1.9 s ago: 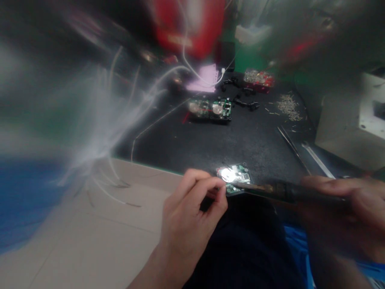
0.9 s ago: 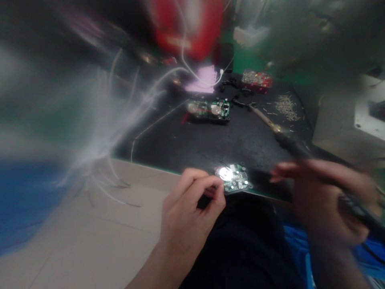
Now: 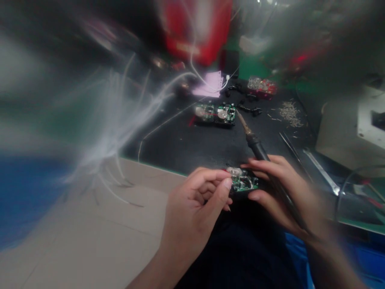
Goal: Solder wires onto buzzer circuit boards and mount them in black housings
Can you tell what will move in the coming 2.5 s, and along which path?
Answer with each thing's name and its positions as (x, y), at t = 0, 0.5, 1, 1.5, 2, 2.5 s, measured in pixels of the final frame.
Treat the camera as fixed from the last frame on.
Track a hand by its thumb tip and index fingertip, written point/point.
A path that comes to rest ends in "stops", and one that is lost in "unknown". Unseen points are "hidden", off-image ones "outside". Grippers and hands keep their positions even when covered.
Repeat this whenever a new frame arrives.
soldering iron: (266, 163) (269, 163) (270, 165) (272, 165) stops
green buzzer circuit board in black housing: (242, 181) (244, 185) (247, 188) (247, 190) (244, 189) (243, 189)
left hand: (229, 182)/(232, 181) (231, 182)/(232, 181) (235, 183)/(234, 181) (235, 187)/(234, 181) (236, 192)/(222, 177) (224, 192)/(229, 188)
right hand: (251, 194)/(252, 166) (255, 198)/(258, 167) (257, 201)/(259, 170) (255, 210)/(263, 172) (252, 211)/(263, 171) (250, 208)/(265, 173)

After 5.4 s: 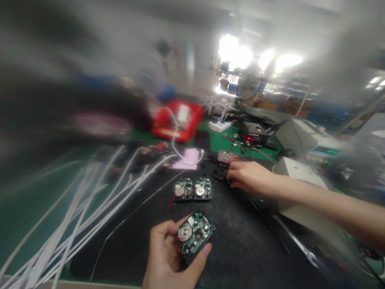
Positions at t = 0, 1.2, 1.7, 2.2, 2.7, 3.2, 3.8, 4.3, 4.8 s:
green buzzer circuit board in black housing: (194, 234) (210, 248) (208, 250) (208, 251) (208, 250) (208, 252) (209, 254) (209, 253) (206, 251)
left hand: (207, 239)/(177, 233) (216, 267)/(206, 227) (218, 267)/(203, 232) (218, 268)/(203, 233) (218, 269)/(208, 229) (219, 269)/(207, 233) (216, 272)/(208, 233) (215, 272)/(208, 232) (216, 268)/(204, 230)
right hand: (235, 185)/(232, 184) (235, 274)/(219, 267) (233, 268)/(214, 264) (234, 276)/(221, 278) (230, 278)/(218, 280) (231, 277)/(221, 279) (231, 285)/(222, 281) (228, 282)/(221, 279) (224, 274)/(217, 273)

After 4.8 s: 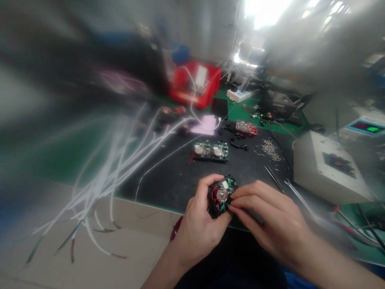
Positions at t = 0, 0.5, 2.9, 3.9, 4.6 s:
green buzzer circuit board in black housing: (222, 196) (223, 196) (245, 184) (252, 185) (252, 185)
left hand: (229, 209)/(221, 180) (233, 209)/(222, 180) (258, 179)/(242, 172) (263, 196)/(248, 171) (261, 196)/(248, 171)
right hand: (239, 210)/(233, 208) (243, 208)/(234, 205) (293, 173)/(295, 172) (271, 191)/(268, 192) (269, 194)/(264, 186)

